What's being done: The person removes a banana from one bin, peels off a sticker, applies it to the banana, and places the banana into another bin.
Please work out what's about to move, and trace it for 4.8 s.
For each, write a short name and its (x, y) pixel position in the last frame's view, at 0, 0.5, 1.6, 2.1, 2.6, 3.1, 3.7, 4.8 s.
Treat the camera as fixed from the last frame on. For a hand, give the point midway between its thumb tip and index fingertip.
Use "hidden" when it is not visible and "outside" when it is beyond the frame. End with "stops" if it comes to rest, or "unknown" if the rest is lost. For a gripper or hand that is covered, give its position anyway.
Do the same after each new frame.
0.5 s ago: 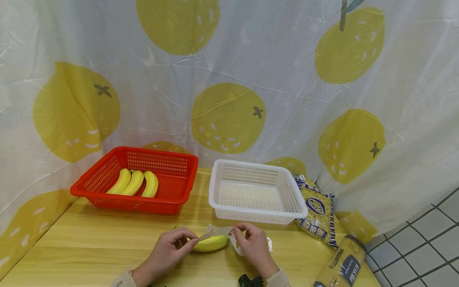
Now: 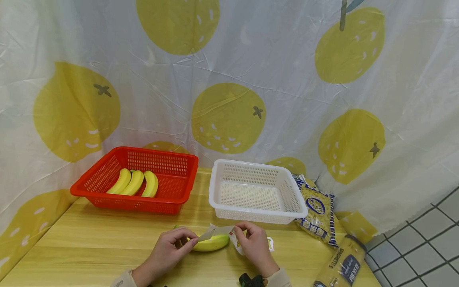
strip of banana stickers: (236, 242) (238, 242) (236, 237) (234, 235) (245, 240) stops
white banana sticker: (206, 235) (206, 236) (204, 236) (205, 235) (209, 241) (209, 243) (205, 245) (202, 243)
left hand: (192, 243) (192, 243) (190, 241) (192, 241) (196, 251) (196, 252) (193, 243) (189, 241)
right hand: (229, 229) (231, 228) (232, 229) (230, 229) (210, 240) (211, 238) (208, 242) (204, 243)

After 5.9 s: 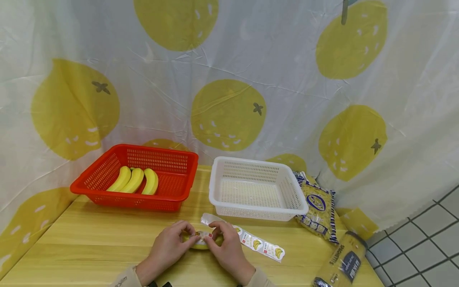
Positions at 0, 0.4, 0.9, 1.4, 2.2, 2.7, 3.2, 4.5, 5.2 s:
right hand: (201, 233) (203, 232) (205, 235) (203, 239) (201, 241) (202, 239) (202, 238) (200, 238) (204, 245)

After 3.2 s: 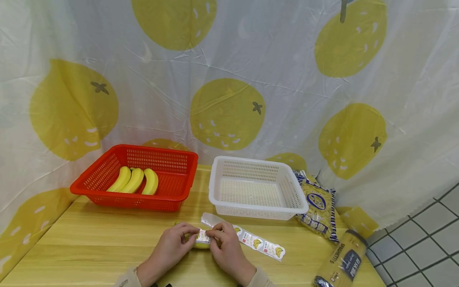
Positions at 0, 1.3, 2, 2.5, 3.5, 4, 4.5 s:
small green-tipped banana: (201, 243) (201, 240) (200, 243) (216, 252) (229, 247) (245, 197) (241, 186)
white banana sticker: (202, 236) (202, 235) (203, 240) (221, 251) (239, 244) (252, 196) (243, 183)
left hand: (192, 236) (197, 237) (189, 234) (197, 206) (209, 199) stops
right hand: (203, 238) (200, 238) (204, 245) (225, 254) (241, 250) (252, 203) (247, 189)

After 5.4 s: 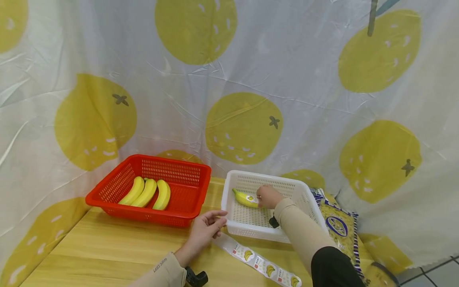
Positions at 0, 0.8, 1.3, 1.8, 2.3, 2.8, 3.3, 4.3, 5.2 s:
yellow banana: (163, 195) (163, 195) (163, 195) (163, 195) (163, 195) (163, 195) (173, 191) stops
left hand: (221, 218) (221, 218) (221, 213) (174, 168) (165, 167) (163, 192) (164, 199) (161, 205) (161, 201)
right hand: (256, 205) (255, 200) (242, 180) (204, 201) (183, 216) stops

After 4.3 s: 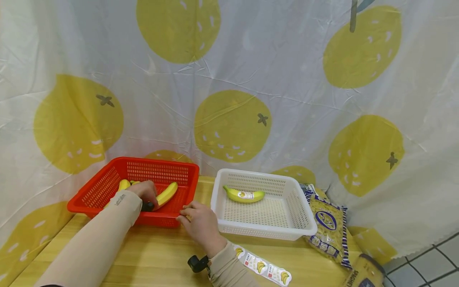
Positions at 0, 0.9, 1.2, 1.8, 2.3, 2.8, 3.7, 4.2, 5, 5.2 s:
yellow banana: (165, 196) (163, 193) (160, 192) (177, 199) (204, 255) (204, 276) (206, 279) stops
strip of banana stickers: (250, 259) (250, 259) (250, 259) (250, 259) (250, 259) (250, 259) (236, 267) (234, 269) (220, 261) (216, 263)
white banana sticker: (233, 251) (233, 251) (233, 251) (233, 251) (233, 251) (233, 251) (232, 252) (229, 253) (226, 246) (224, 247)
left hand: (150, 206) (150, 202) (151, 199) (165, 210) (187, 261) (186, 275) (188, 278) (194, 274) (218, 253) (219, 251)
right hand: (173, 216) (173, 216) (173, 215) (197, 199) (222, 230) (224, 269) (239, 258) (235, 258) (225, 245) (223, 247)

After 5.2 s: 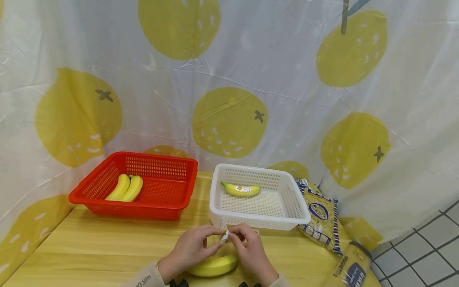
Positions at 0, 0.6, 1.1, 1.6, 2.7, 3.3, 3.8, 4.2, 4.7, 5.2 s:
left hand: (219, 240) (218, 243) (218, 241) (216, 243) (214, 242) (213, 240) (212, 239) (210, 238) stops

